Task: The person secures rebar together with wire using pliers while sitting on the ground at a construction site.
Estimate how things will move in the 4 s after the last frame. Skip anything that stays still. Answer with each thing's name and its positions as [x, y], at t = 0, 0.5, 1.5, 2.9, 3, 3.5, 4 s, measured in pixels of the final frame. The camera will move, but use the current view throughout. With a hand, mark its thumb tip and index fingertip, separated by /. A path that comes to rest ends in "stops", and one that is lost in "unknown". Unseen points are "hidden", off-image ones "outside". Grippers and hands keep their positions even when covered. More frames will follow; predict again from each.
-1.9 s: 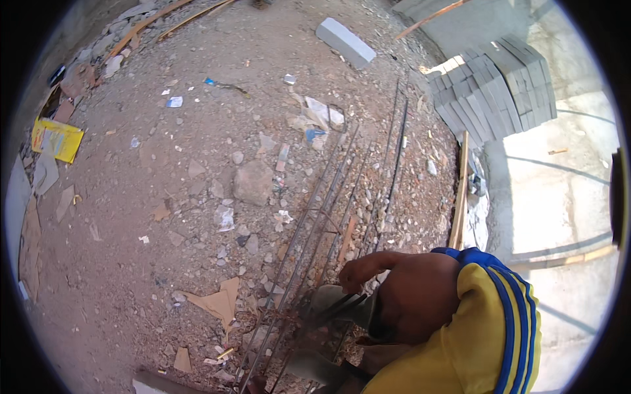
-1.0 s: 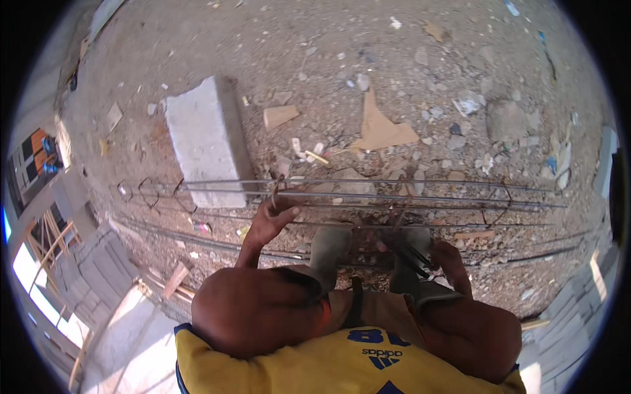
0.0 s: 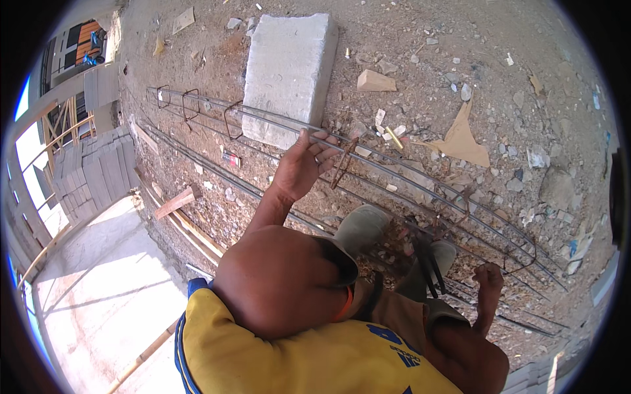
long rebar cage with stirrups: [385, 180] [392, 196] [457, 200] [413, 182] [423, 190] [453, 197] [529, 226]
long dark-handled pliers: [426, 258] [426, 258] [426, 258] [426, 258] [426, 258] [421, 243] [441, 283]
left hand: [303, 132]/[325, 136] [265, 122]/[278, 140] [384, 266]/[428, 226] [374, 180]/[406, 169] [372, 182]/[404, 166] [385, 166]/[418, 149] [404, 132]/[433, 117]
right hand: [480, 267]/[479, 268] [498, 278]/[507, 266] [562, 293]/[565, 291] [454, 248]/[464, 236] [443, 267]/[453, 255] [425, 262]/[432, 245] [532, 263]/[535, 247]

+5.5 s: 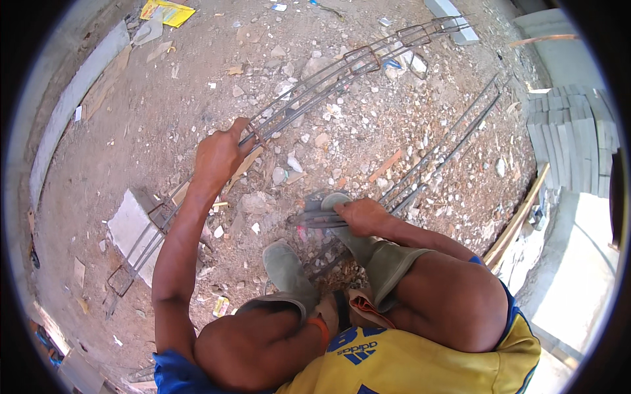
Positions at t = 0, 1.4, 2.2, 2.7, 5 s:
long rebar cage with stirrups: [260, 130] [271, 135] [264, 142] [256, 151] [207, 182]
long dark-handled pliers: [323, 219] [425, 128] [348, 147] [350, 135] [183, 173]
left hand: [252, 138]/[245, 121] [250, 148]/[250, 127] [246, 151]/[249, 137] [247, 151]/[249, 141] [153, 238]/[146, 239]
right hand: [353, 224]/[340, 209] [387, 158]/[396, 147] [380, 170]/[388, 159] [367, 165]/[382, 158] [240, 131]/[214, 130]

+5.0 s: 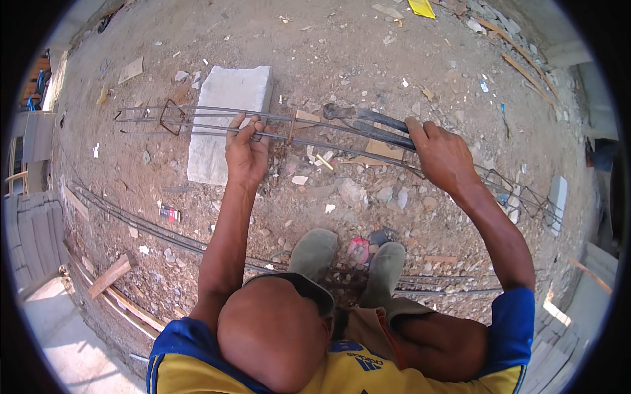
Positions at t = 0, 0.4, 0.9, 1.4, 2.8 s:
long rebar cage with stirrups: [345, 140] [341, 143] [343, 137] [341, 136] [397, 148]
long dark-handled pliers: [373, 125] [357, 144] [372, 153] [389, 169] [401, 245]
left hand: [252, 123]/[243, 116] [255, 127]/[244, 114] [264, 122]/[255, 109] [260, 122]/[252, 109] [276, 107]/[290, 92]
right hand: [422, 147]/[407, 124] [412, 151]/[396, 132] [421, 153]/[414, 140] [415, 192]/[420, 180] [411, 270]/[417, 257]

